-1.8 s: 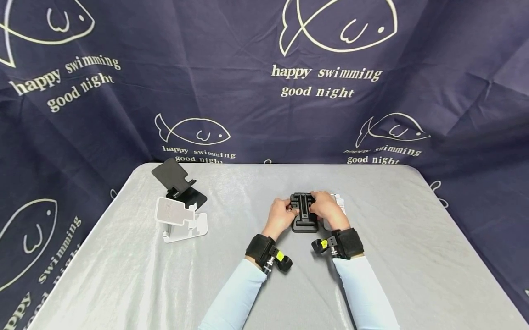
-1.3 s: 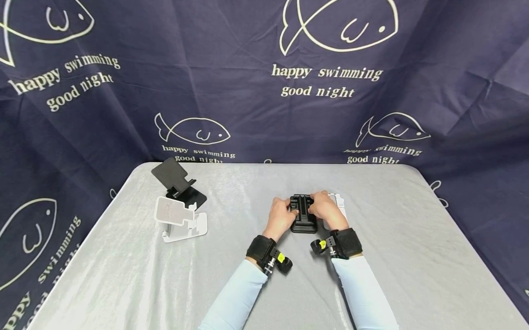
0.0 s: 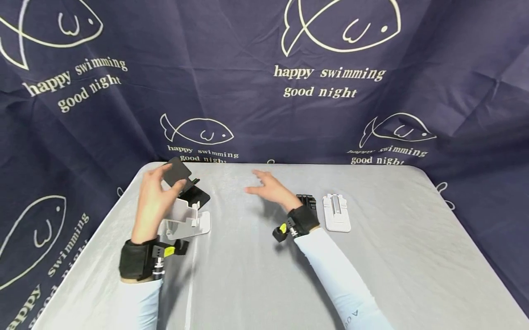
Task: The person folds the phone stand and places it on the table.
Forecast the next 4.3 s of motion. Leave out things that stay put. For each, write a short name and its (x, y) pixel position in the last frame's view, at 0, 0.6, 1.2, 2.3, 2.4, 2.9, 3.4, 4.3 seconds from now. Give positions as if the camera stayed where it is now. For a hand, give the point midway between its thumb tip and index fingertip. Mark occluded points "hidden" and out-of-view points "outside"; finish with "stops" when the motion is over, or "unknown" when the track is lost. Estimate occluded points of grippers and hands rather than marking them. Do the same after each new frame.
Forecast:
white folding phone stand: (187, 220) (189, 216) (192, 216) (267, 199) (267, 199) (273, 185) (273, 181) (269, 183)
left hand: (173, 174) (173, 202) (178, 200) (268, 177) (270, 176) (253, 152) (241, 166) (257, 173)
right hand: (244, 180) (200, 202) (192, 208) (260, 186) (263, 186) (273, 179) stops

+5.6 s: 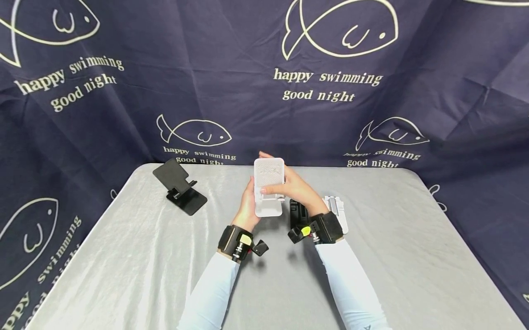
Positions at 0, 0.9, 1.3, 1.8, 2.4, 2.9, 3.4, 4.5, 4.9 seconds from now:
white folding phone stand: (269, 187) (270, 189) (270, 191) (270, 192) (270, 192) (269, 192) (269, 194) (266, 201) (261, 198)
right hand: (258, 173) (259, 178) (260, 176) (260, 175) (260, 175) (263, 165) (254, 163) (259, 187) (254, 198)

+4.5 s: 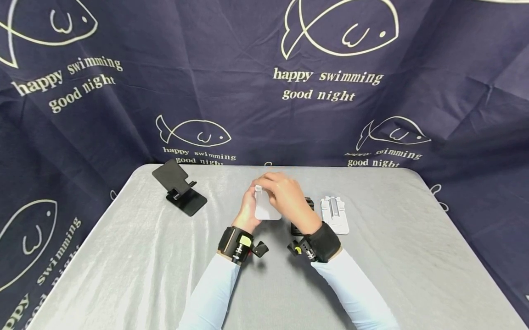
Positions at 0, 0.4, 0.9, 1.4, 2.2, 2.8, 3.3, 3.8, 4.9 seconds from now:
white folding phone stand: (266, 202) (260, 199) (261, 195) (260, 195) (258, 195) (261, 197) (266, 199) (267, 201) (268, 216)
left hand: (259, 184) (256, 182) (256, 182) (257, 181) (255, 179) (255, 179) (262, 183) (259, 191) (261, 206)
right hand: (258, 187) (253, 198) (246, 208) (246, 209) (248, 203) (270, 182) (273, 188) (274, 191) (275, 206)

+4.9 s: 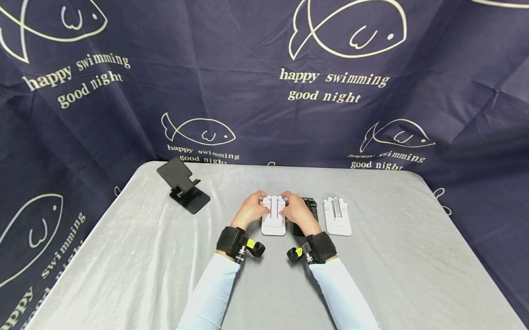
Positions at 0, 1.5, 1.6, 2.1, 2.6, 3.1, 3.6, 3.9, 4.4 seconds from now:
black folding phone stand: (184, 185) (184, 185) (184, 185) (184, 185) (182, 184) (185, 185) (214, 177) (243, 176) (277, 185)
left hand: (264, 206) (250, 196) (237, 183) (155, 158) (162, 169) (166, 172) (195, 161) (226, 159) (264, 165)
right hand: (279, 206) (270, 192) (259, 181) (211, 174) (192, 177) (190, 180) (214, 172) (244, 171) (279, 176)

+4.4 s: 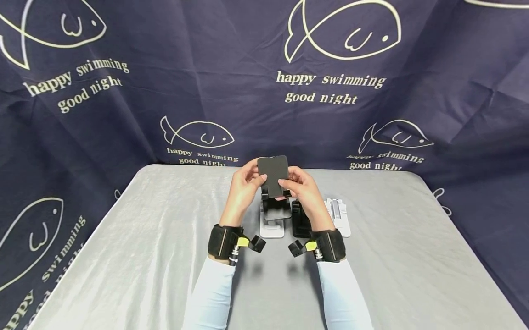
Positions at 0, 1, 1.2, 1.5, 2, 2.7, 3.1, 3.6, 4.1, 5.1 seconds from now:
left hand: (262, 167) (242, 162) (245, 167) (260, 172) (262, 173) (264, 174) (262, 175) (261, 179) stops
right hand: (277, 177) (281, 174) (281, 172) (282, 172) (281, 171) (288, 146) (273, 155) (263, 169) (263, 167) (265, 165)

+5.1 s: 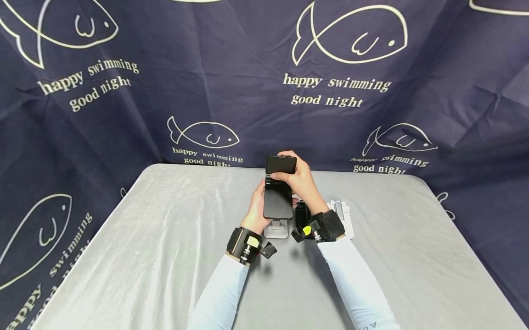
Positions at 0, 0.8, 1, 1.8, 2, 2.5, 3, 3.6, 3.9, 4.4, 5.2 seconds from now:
black folding phone stand: (279, 187) (278, 187) (277, 187) (268, 197) (268, 193) (270, 192) (270, 194) (273, 194) (274, 195) (273, 195) (265, 197)
left hand: (270, 180) (272, 179) (269, 180) (263, 179) (263, 178) (266, 179) (264, 177) (264, 176) (265, 178) (263, 178) (257, 186)
right hand: (271, 165) (263, 153) (266, 159) (259, 189) (253, 198) (254, 204) (259, 200) (278, 170) (280, 179) (280, 181) (271, 184)

